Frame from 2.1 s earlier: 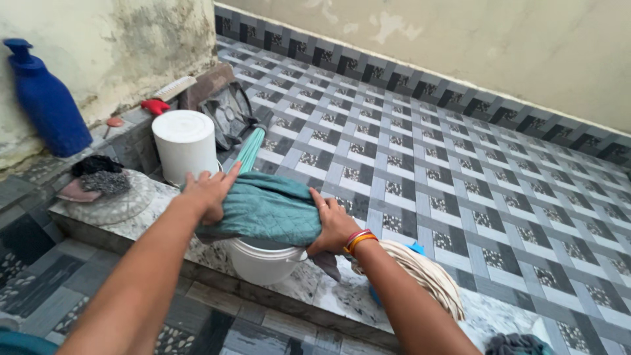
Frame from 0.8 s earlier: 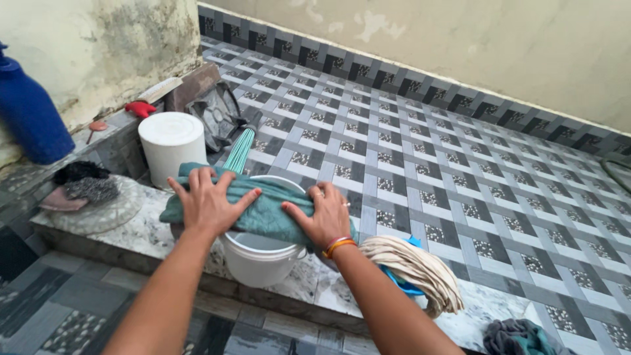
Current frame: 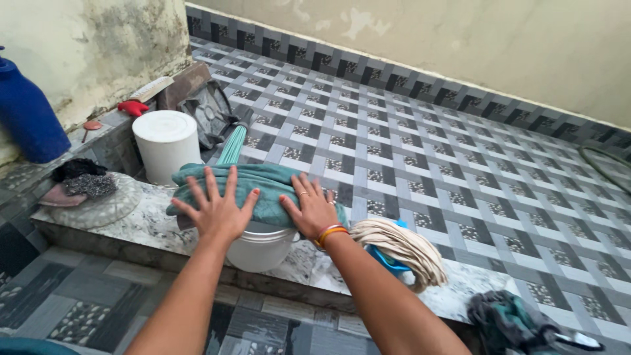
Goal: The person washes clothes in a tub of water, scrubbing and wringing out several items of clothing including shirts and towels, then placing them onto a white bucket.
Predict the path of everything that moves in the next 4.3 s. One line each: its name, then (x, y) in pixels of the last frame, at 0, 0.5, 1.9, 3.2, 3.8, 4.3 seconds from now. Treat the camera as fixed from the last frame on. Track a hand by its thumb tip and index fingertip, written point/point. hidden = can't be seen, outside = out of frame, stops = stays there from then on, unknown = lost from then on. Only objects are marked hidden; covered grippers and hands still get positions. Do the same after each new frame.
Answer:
teal quilted cover with grey backing: (260, 193) (235, 180) stops
teal quilted cover with grey backing and white lining: (523, 333) (523, 333) outside (365, 275) (151, 327) outside
left hand: (254, 190)/(228, 166) (351, 214)/(330, 173) outside (347, 219)/(368, 232) outside/(33, 307) outside
right hand: (281, 199)/(294, 175) (362, 224)/(382, 198) outside (406, 258)/(378, 258) (188, 354)/(199, 264) (3, 352)/(21, 302)

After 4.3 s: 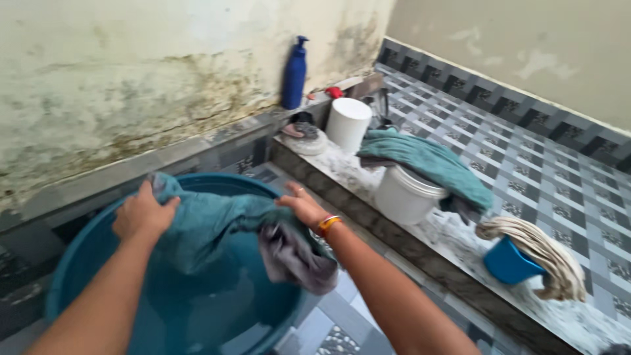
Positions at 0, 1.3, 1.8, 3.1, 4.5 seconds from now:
teal quilted cover with grey backing and white lining: (235, 229) (205, 243) (207, 210) (196, 224) (211, 239)
left hand: (178, 201)/(150, 184) (180, 282)/(186, 259) (147, 182)/(146, 186) (205, 250)/(183, 229) (176, 272)/(173, 248)
right hand: (278, 201)/(286, 182) (230, 250)/(244, 240) (229, 167)/(241, 174) (204, 249)/(220, 222) (202, 263)/(218, 235)

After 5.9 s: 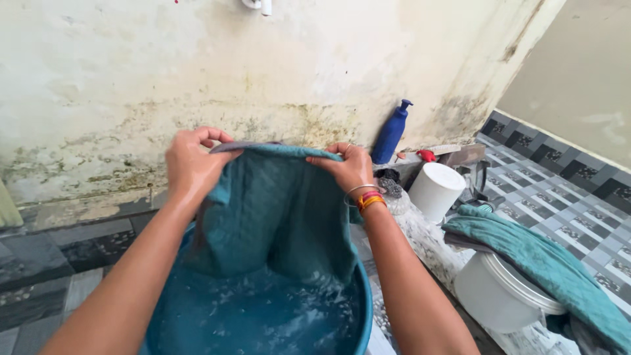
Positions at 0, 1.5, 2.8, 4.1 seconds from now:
teal quilted cover with grey backing and white lining: (274, 209) (264, 293) (283, 245) (271, 261)
left hand: (238, 150)/(225, 141) (227, 258)/(217, 254) (253, 219)/(252, 222) (208, 270)/(216, 264)
right hand: (313, 161)/(325, 163) (287, 275)/(294, 268) (320, 176)/(320, 173) (316, 247)/(322, 252)

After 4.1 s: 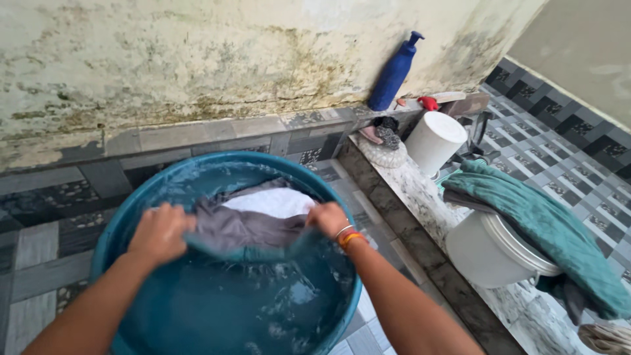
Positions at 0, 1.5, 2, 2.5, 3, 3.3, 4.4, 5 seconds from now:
teal quilted cover with grey backing and white lining: (254, 223) (243, 262) (247, 268) (257, 220) (259, 166) (253, 232) (253, 227) (260, 173)
left hand: (181, 236)/(191, 229) (208, 241)/(206, 240) (211, 262)/(193, 232) (179, 196)/(183, 188) (164, 143)/(153, 108) (195, 210)/(186, 182) (190, 195)/(181, 197) (179, 157)/(165, 107)
right hand: (306, 207)/(312, 211) (284, 232)/(297, 230) (305, 248)/(323, 228) (314, 204)/(318, 161) (333, 152)/(341, 98) (306, 226)/(313, 182) (307, 218)/(315, 170) (338, 157)/(345, 114)

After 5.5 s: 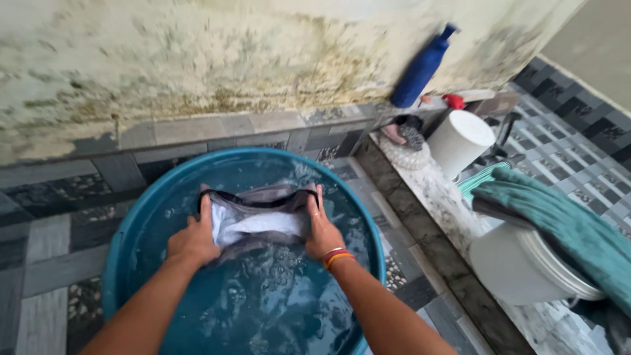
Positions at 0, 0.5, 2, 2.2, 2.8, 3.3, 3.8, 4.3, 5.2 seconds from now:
teal quilted cover with grey backing and white lining: (259, 221) (256, 245) (311, 186) (303, 197) (264, 192) (253, 200) (246, 196) (248, 203) (257, 200)
left hand: (218, 248)/(202, 192) (228, 247)/(220, 211) (313, 242)/(296, 189) (299, 214)/(291, 175) (204, 126)/(217, 135) (203, 128)/(207, 131) (193, 108)/(187, 117) (210, 96)/(202, 104) (197, 73)/(191, 87)
right hand: (313, 236)/(313, 190) (298, 245)/(305, 206) (316, 107)/(310, 109) (308, 110)/(299, 113) (288, 202)/(293, 170) (297, 188)/(311, 170) (290, 179)/(310, 175) (286, 176)/(306, 181) (309, 149)/(305, 163)

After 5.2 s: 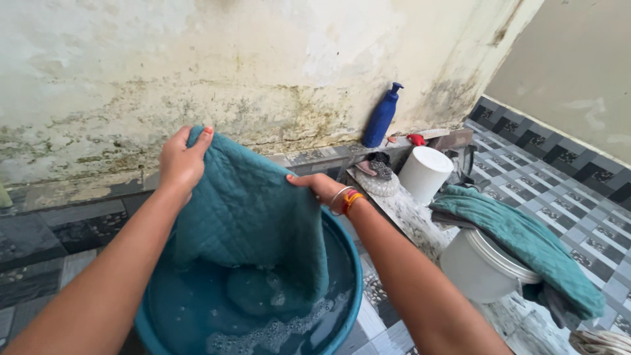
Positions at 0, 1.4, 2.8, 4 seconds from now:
teal quilted cover with grey backing and white lining: (251, 217) (251, 288) (269, 259) (262, 263)
left hand: (210, 130)/(205, 139) (252, 287)/(242, 279) (230, 192)/(232, 201) (274, 223)/(254, 202)
right hand: (289, 178)/(288, 190) (275, 287)/(270, 268) (270, 228)/(268, 227) (265, 211)/(262, 207)

